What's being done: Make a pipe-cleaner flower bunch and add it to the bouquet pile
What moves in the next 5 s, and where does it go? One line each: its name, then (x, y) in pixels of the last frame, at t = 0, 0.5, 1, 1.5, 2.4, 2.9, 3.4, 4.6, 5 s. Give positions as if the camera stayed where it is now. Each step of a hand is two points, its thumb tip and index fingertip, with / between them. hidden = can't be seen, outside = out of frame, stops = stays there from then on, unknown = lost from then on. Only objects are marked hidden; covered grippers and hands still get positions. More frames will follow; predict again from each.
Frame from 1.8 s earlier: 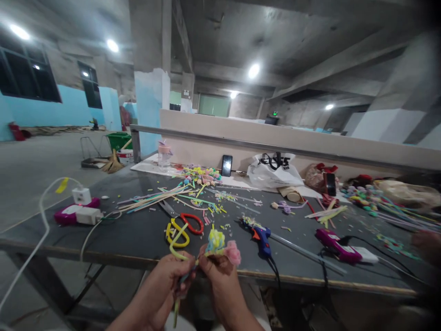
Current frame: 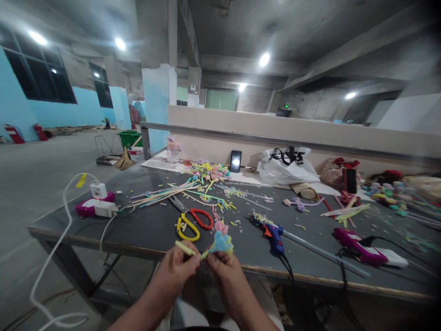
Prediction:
pastel pipe-cleaner flower bunch: (210, 250) (216, 252) (209, 265) (217, 279) (196, 274) (198, 282) (196, 287) (193, 279) (188, 287)
left hand: (204, 258)/(199, 263) (203, 258)/(201, 264) (197, 280)/(196, 281) (198, 275)/(195, 282) (197, 298)/(198, 298) (202, 303)/(201, 309) (201, 298)/(200, 310) (199, 295)/(193, 302) (185, 314)/(188, 303)
right hand: (208, 258)/(206, 254) (208, 256)/(211, 255) (203, 270)/(206, 269) (232, 248)/(225, 251) (218, 311)/(216, 311) (213, 313)/(211, 326) (214, 310)/(210, 324) (208, 305)/(207, 317) (204, 322)/(206, 316)

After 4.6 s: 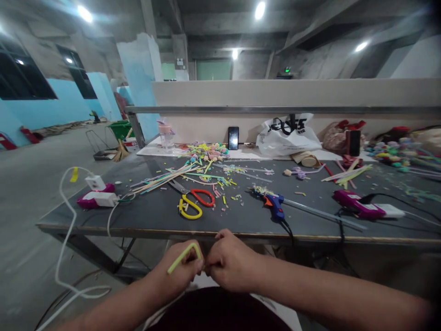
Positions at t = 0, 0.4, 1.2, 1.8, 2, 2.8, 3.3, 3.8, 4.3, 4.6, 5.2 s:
pastel pipe-cleaner flower bunch: (198, 251) (194, 258) (197, 245) (203, 238) (207, 229) (225, 222) (219, 225) (218, 230) (214, 225) (216, 225) (224, 232)
left hand: (204, 263)/(199, 270) (193, 280)/(196, 271) (202, 260)/(195, 263) (191, 247)/(188, 251) (193, 233)/(192, 243) (212, 237)/(217, 234) (221, 219)/(217, 219) (214, 226)/(216, 227) (210, 230)/(208, 225) (212, 232)/(211, 227) (219, 229)/(217, 229)
right hand: (214, 270)/(214, 280) (212, 284)/(214, 279) (212, 266)/(216, 276) (226, 239)/(214, 232) (221, 262)/(215, 266) (223, 225)/(223, 228) (217, 234)/(212, 238) (218, 236)/(215, 243) (215, 239)/(215, 248) (215, 238)/(219, 249) (227, 241)/(228, 250)

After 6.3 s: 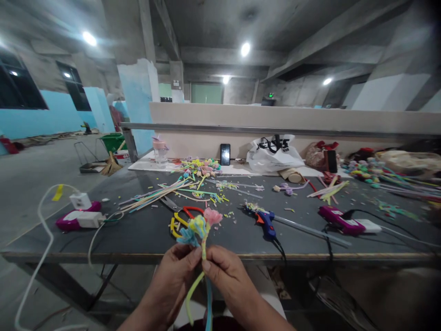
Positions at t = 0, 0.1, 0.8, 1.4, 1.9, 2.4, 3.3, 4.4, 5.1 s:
pastel pipe-cleaner flower bunch: (204, 249) (202, 250) (200, 255) (199, 254) (202, 251) (203, 251) (199, 246) (209, 243) (210, 257)
left hand: (204, 252)/(204, 248) (205, 253)/(205, 251) (201, 260)/(199, 261) (200, 253)/(198, 256) (202, 254)/(205, 248) (197, 237)/(199, 240) (204, 246)/(202, 248) unknown
right hand: (203, 262)/(207, 278) (203, 265)/(205, 279) (202, 269)/(200, 284) (194, 272)/(187, 276) (199, 262)/(198, 268) (204, 258)/(201, 264) (196, 258)/(198, 262) (206, 247)/(212, 249) (208, 265)/(209, 266)

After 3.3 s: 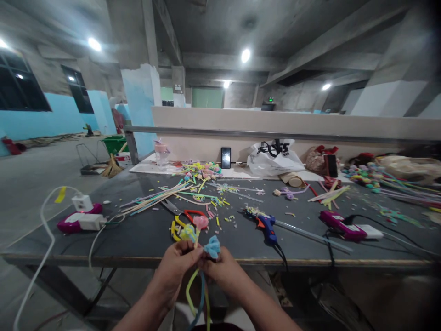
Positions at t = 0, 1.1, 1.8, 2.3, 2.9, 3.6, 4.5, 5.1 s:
pastel pipe-cleaner flower bunch: (200, 250) (210, 247) (211, 261) (215, 235) (212, 240) (213, 247) (221, 242) (214, 246)
right hand: (197, 262)/(199, 266) (208, 251)/(213, 253) (210, 269)/(210, 270) (211, 240)/(213, 240) (206, 245)/(209, 248) (207, 253)/(211, 253) (216, 243)/(218, 246) (206, 254)/(212, 257)

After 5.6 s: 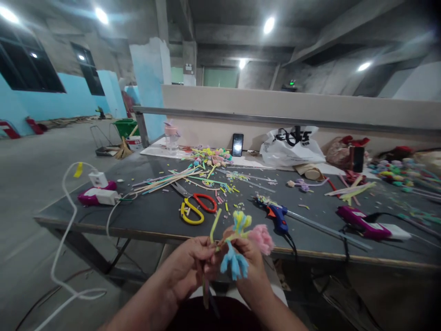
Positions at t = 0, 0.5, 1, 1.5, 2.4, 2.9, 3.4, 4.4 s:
pastel pipe-cleaner flower bunch: (227, 242) (219, 221) (239, 278) (235, 291) (212, 282) (204, 267) (216, 286) (234, 299)
left hand: (221, 251)/(218, 255) (202, 230)/(207, 233) (216, 287)/(224, 284) (209, 289)/(221, 283) (209, 278)/(207, 291) (204, 289)/(210, 279) (208, 289)/(203, 300) (200, 307)/(214, 296)
right hand: (225, 245)/(224, 249) (214, 243)/(210, 244) (244, 267)/(228, 273) (221, 282)/(219, 296) (220, 294)/(220, 301) (218, 292)/(221, 299) (234, 289)/(243, 293) (219, 302)/(216, 311)

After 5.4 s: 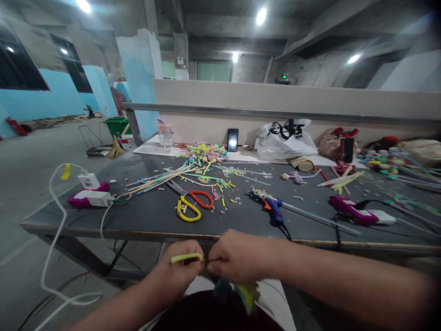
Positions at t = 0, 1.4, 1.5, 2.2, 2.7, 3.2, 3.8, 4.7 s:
pastel pipe-cleaner flower bunch: (219, 281) (214, 271) (218, 273) (236, 293) (235, 298) (217, 272) (232, 271) (232, 270)
left hand: (201, 266)/(199, 272) (205, 266)/(203, 275) (207, 270)/(207, 280) (210, 282)/(214, 295) (214, 277)/(207, 283) (210, 269)/(206, 267) (214, 252)/(209, 257) (216, 257)/(214, 265)

